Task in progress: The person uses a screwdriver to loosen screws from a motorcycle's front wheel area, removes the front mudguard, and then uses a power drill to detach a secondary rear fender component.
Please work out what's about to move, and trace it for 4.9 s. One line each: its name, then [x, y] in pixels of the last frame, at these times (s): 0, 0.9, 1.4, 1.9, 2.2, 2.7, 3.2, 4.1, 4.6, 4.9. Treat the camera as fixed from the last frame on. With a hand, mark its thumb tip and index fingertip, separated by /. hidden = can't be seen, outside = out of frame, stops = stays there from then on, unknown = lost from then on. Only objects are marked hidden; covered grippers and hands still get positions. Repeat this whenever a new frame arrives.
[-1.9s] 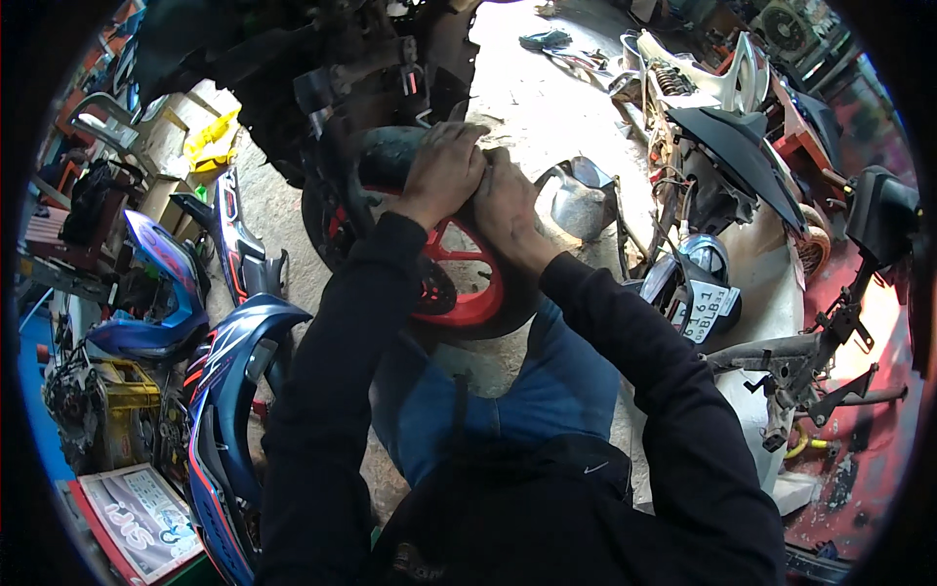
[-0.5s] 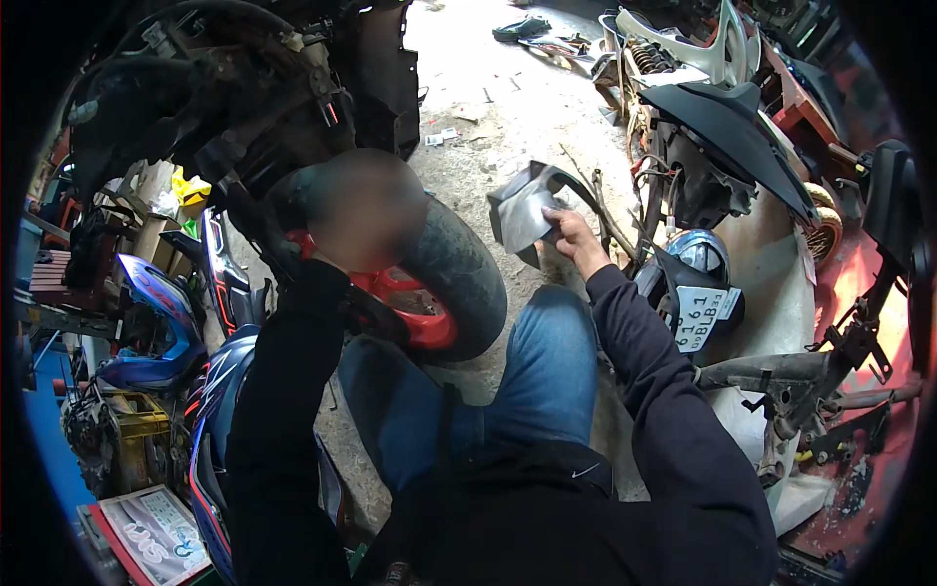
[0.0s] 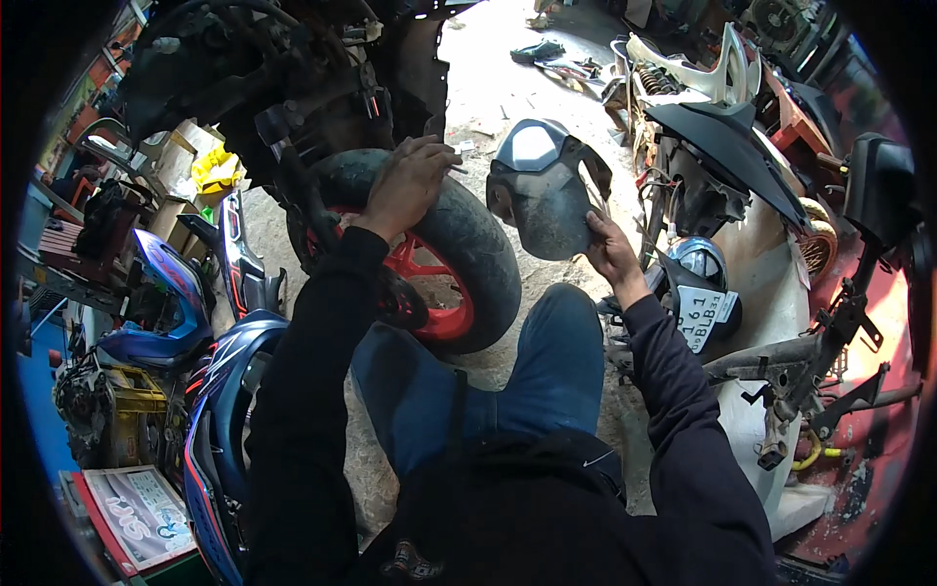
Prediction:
dark blue and black front mudguard: [545, 183] [531, 167] [525, 136] [544, 146] [552, 145] [596, 177] [664, 330] [625, 483] [550, 532] [524, 548]
left hand: [448, 169]/[457, 160] [361, 267]/[341, 254] [523, 147]/[512, 145] [559, 152]/[535, 143] [555, 145]/[541, 151] [599, 177]/[586, 179] [668, 347]/[665, 336] [606, 518]/[607, 500] [541, 553]/[540, 536] [506, 561]/[513, 542]
right hand: [595, 213]/[581, 204] [594, 186]/[578, 174] [597, 175]/[571, 158] [593, 180]/[573, 176] [600, 181]/[583, 173] [620, 230]/[620, 219] [662, 407]/[684, 383] [584, 540]/[633, 539] [516, 559]/[551, 573] [477, 568]/[502, 578]

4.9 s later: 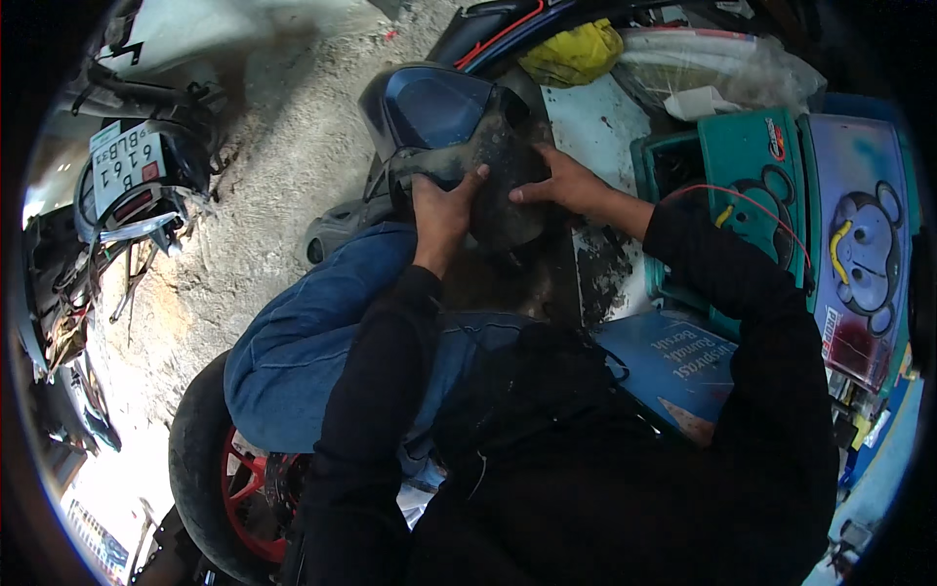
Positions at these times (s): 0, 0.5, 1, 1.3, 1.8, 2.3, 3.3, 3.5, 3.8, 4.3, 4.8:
dark blue and black front mudguard: [457, 149] [434, 155] [422, 156] [376, 150] [228, 203] [174, 268] [81, 399] [82, 408] [84, 402] [96, 373] [110, 368]
black cordless impact driver: [554, 227] [564, 218] [540, 182] [502, 165] [326, 129] [155, 229] hidden hidden hidden [37, 322] [57, 294]
left hand: [481, 168]/[454, 170] [459, 178]/[423, 174] [452, 175]/[413, 172] [380, 154]/[358, 171] [192, 207]/[212, 210] [136, 296]/[162, 272] [70, 428]/[81, 409] [75, 434]/[86, 418] [79, 427]/[92, 412] [94, 401]/[107, 386] [103, 391]/[118, 382]
right hand: [513, 197]/[521, 148] [529, 209]/[529, 223] [520, 195]/[522, 204] [484, 176]/[489, 163] [353, 143]/[344, 118] [219, 207]/[194, 189] [53, 324]/[38, 294] [47, 339]/[34, 329] [54, 325]/[43, 319] [66, 300]/[58, 298] [92, 279]/[83, 274]

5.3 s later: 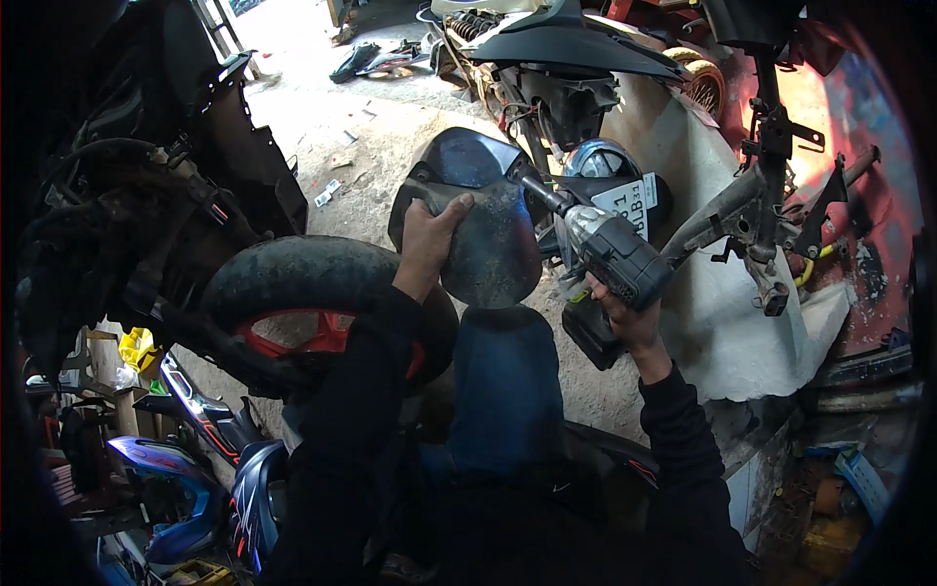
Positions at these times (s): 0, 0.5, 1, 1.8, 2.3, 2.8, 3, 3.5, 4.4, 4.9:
dark blue and black front mudguard: [476, 212] [427, 173] [430, 174] [425, 155] [428, 159] [432, 156] [432, 160] [424, 170] [441, 193] [439, 205]
black cordless impact driver: [612, 271] [583, 273] [531, 274] [510, 241] [522, 252] [549, 273] [533, 270] [519, 258] [538, 292] [518, 289]
left hand: [467, 195]/[461, 207] [468, 205]/[442, 206] [489, 204]/[463, 202] [463, 161]/[491, 169] [477, 173]/[480, 193] [495, 194]/[469, 183] [496, 198]/[472, 185] [484, 189]/[474, 186] [473, 227]/[456, 218] [466, 242]/[452, 232]
right hand: [594, 281]/[597, 264] [579, 293]/[582, 272] [539, 289]/[566, 224] [519, 256]/[545, 182] [528, 268]/[556, 202] [540, 281]/[573, 218] [528, 276]/[557, 217] [524, 265]/[542, 212] [519, 315]/[534, 275] [492, 310]/[490, 266]

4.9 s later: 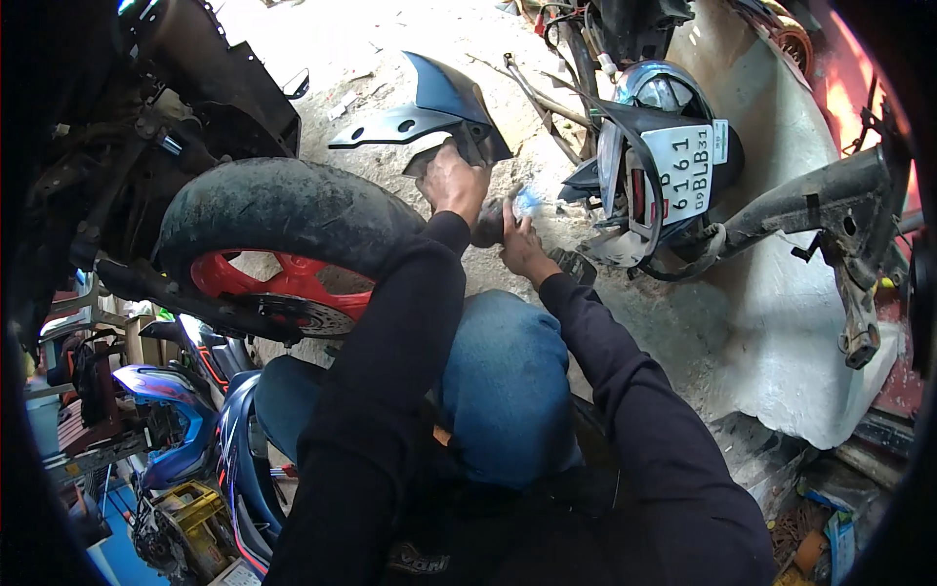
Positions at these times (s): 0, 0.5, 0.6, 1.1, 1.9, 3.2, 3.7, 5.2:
dark blue and black front mudguard: [439, 120] [475, 158] [472, 163] [470, 180] [478, 155] [441, 156] [434, 151] [456, 87]
black cordless impact driver: [520, 237] [515, 264] stops
left hand: [470, 167]/[455, 154] [489, 171]/[464, 160] [483, 173]/[459, 162] [473, 165]/[463, 162] [478, 135]/[443, 148] [458, 114]/[435, 132] [455, 122]/[431, 127] [398, 108]/[354, 89]
right hand: [506, 252]/[509, 198] [522, 145]/[522, 156] [503, 138]/[505, 153] [512, 126]/[497, 137] [512, 99]/[496, 105] [484, 130]/[469, 109] [482, 128]/[471, 101] [530, 81]/[524, 91]

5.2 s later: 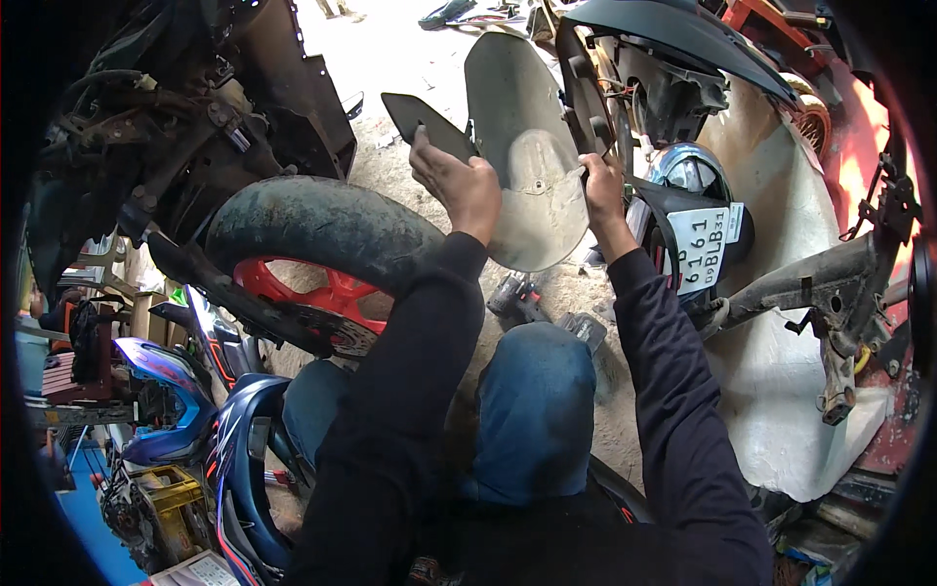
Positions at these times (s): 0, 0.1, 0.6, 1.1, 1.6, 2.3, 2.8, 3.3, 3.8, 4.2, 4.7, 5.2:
dark blue and black front mudguard: [524, 149] [532, 147] [517, 146] [489, 132] [491, 122] [472, 64] [435, 85] [388, 133] [328, 139] [234, 140] [206, 168] [215, 174]
black cordless impact driver: [536, 309] [536, 309] [536, 309] [529, 303] [566, 256] [615, 155] [567, 121] [516, 167] [449, 171] [328, 184] [300, 213] [307, 268]
left hand: [473, 159]/[437, 131] [455, 151]/[412, 134] [447, 110]/[453, 105] [425, 114]/[434, 107] [422, 94]/[427, 87] [385, 60]/[392, 55] [346, 107]/[347, 98] [290, 167]/[310, 175] [250, 240]/[244, 214] [194, 272]/[211, 189] [228, 281]/[248, 247] [244, 265]/[257, 229]
right hand: [586, 154]/[579, 161] [591, 160]/[584, 161] [573, 194]/[552, 188] [530, 321]/[534, 280] [545, 240]/[549, 232] [594, 133]/[589, 145] [538, 73]/[531, 106] [504, 118]/[500, 151] [451, 135]/[458, 176] [372, 151]/[396, 184] [334, 181]/[376, 203] [362, 242]/[378, 193]

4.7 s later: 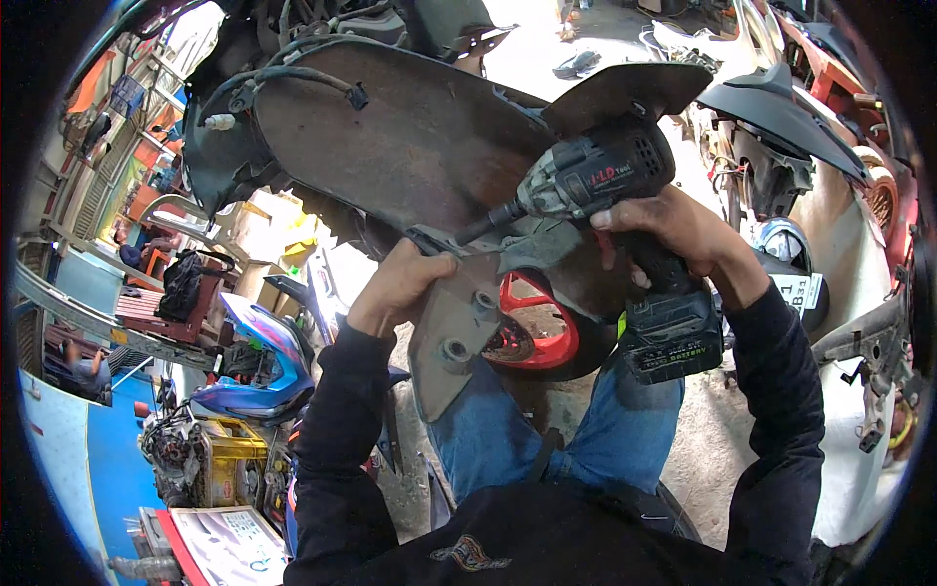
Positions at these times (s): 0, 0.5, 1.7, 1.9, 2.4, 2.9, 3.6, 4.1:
dark blue and black front mudguard: [447, 168] [457, 175] [498, 170] [491, 184] [497, 189] [487, 190] [491, 183] [482, 194]
black cordless impact driver: [637, 231] [637, 260] [685, 250] [687, 251] [683, 254] [681, 254] [674, 243] [679, 254]
left hand: [456, 262]/[467, 241] [476, 253]/[484, 230] [503, 284]/[506, 238] [494, 290]/[498, 245] [489, 292]/[496, 245] [483, 298]/[490, 248] [475, 303]/[485, 246] [474, 302]/[483, 264]
right hand: [599, 215]/[610, 235] [617, 256]/[615, 229] [649, 238]/[645, 251] [650, 241]/[637, 246] [642, 241]/[644, 259] [642, 249]/[638, 261] [642, 245]/[636, 242] [635, 258]/[631, 263]

